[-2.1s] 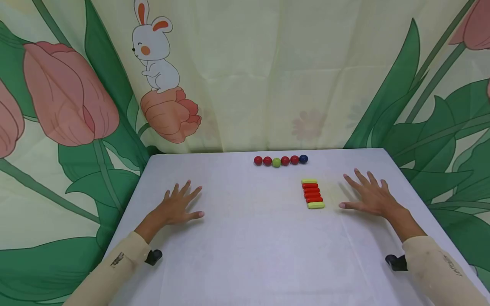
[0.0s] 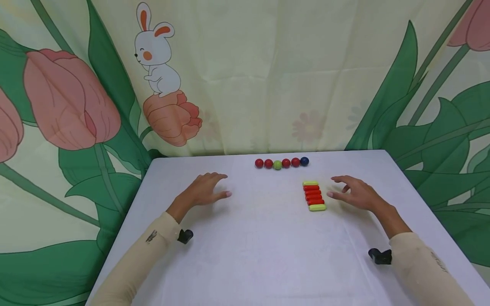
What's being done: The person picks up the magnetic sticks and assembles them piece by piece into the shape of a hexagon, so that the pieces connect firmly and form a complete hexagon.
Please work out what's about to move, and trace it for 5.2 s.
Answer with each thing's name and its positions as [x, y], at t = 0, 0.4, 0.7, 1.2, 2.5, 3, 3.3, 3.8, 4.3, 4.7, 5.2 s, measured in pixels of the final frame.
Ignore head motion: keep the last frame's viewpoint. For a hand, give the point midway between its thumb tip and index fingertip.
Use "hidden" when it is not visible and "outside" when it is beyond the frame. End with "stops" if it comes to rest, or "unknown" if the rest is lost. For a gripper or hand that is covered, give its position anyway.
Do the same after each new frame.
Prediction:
left hand: [231, 186] [239, 182] [248, 179] [258, 174] [286, 164] [294, 162] [298, 161] [307, 162] stops
right hand: [333, 188] [331, 187] [329, 185] [325, 184] [316, 184] [320, 183] [319, 183] [316, 183] stops

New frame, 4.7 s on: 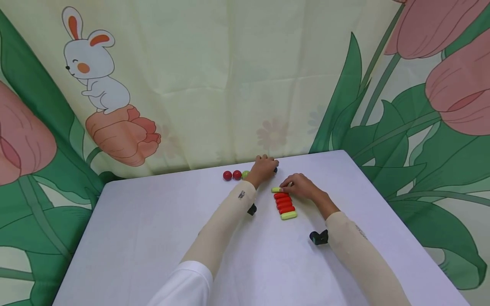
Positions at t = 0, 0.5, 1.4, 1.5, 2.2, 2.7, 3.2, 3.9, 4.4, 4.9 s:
blue magnetic ball: [275, 169] [273, 167] [252, 178] [248, 181] [217, 205] [201, 218] [197, 219] [197, 222] stops
yellow-green magnetic stick: [278, 190] [277, 189] [277, 190] [276, 190] [276, 188] [277, 188] [276, 188] [268, 188] [247, 199] [228, 210]
left hand: [280, 170] [277, 169] [260, 180] [256, 183] [224, 206] [208, 220] [204, 221] [204, 223] stops
right hand: [284, 190] [283, 190] [282, 191] [282, 191] [281, 189] [281, 190] [280, 190] [271, 191] [251, 202] [233, 213]

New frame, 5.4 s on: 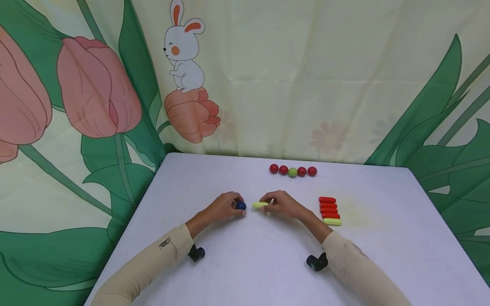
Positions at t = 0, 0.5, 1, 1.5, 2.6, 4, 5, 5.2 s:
yellow-green magnetic stick: [260, 205] [254, 206] [254, 207] [253, 208] [249, 207] stops
right hand: [264, 207] [257, 210] [258, 210] [259, 210] [255, 210] [255, 210] [283, 205] [287, 204]

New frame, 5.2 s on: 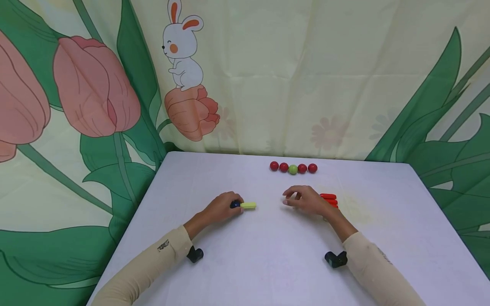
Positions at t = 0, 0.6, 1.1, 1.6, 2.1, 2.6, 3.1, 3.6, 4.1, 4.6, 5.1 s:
red magnetic ball: [312, 168] [312, 168] [312, 168] [312, 168] [314, 169] [318, 174] [311, 180] [287, 192] [267, 204] [262, 207] [262, 207]
right hand: [287, 201] [296, 193] [310, 179] [315, 168] [314, 170] [317, 176] [310, 183] [287, 194] [267, 207] [262, 209] [264, 210]

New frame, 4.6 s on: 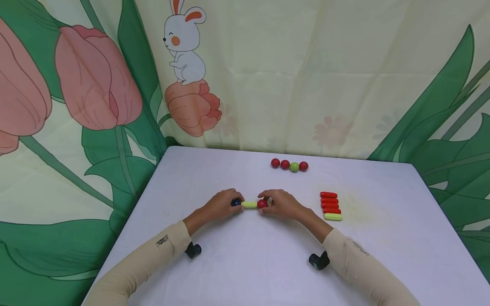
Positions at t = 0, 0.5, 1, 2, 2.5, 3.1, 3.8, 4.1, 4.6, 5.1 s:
red magnetic stick: [328, 195] [328, 195] [328, 195] [328, 195] [328, 194] [328, 193] [328, 189] [327, 186] [313, 184] [294, 194]
left hand: [246, 207] [247, 207] [257, 208] stops
right hand: [262, 206] [264, 207] [264, 206] [278, 201] [323, 192] [333, 194] [332, 192] [330, 191] [317, 189] [298, 197]

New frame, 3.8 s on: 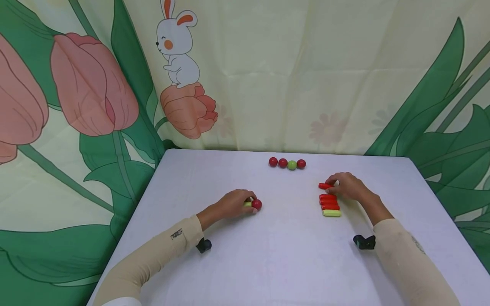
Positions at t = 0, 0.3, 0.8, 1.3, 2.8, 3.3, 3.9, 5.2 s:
red magnetic stick: [325, 186] [324, 183] [310, 182] [292, 192] [268, 202] [263, 203] stops
right hand: [329, 189] [328, 188] [314, 186] [296, 195] [270, 206] [266, 207] [268, 207] [293, 175]

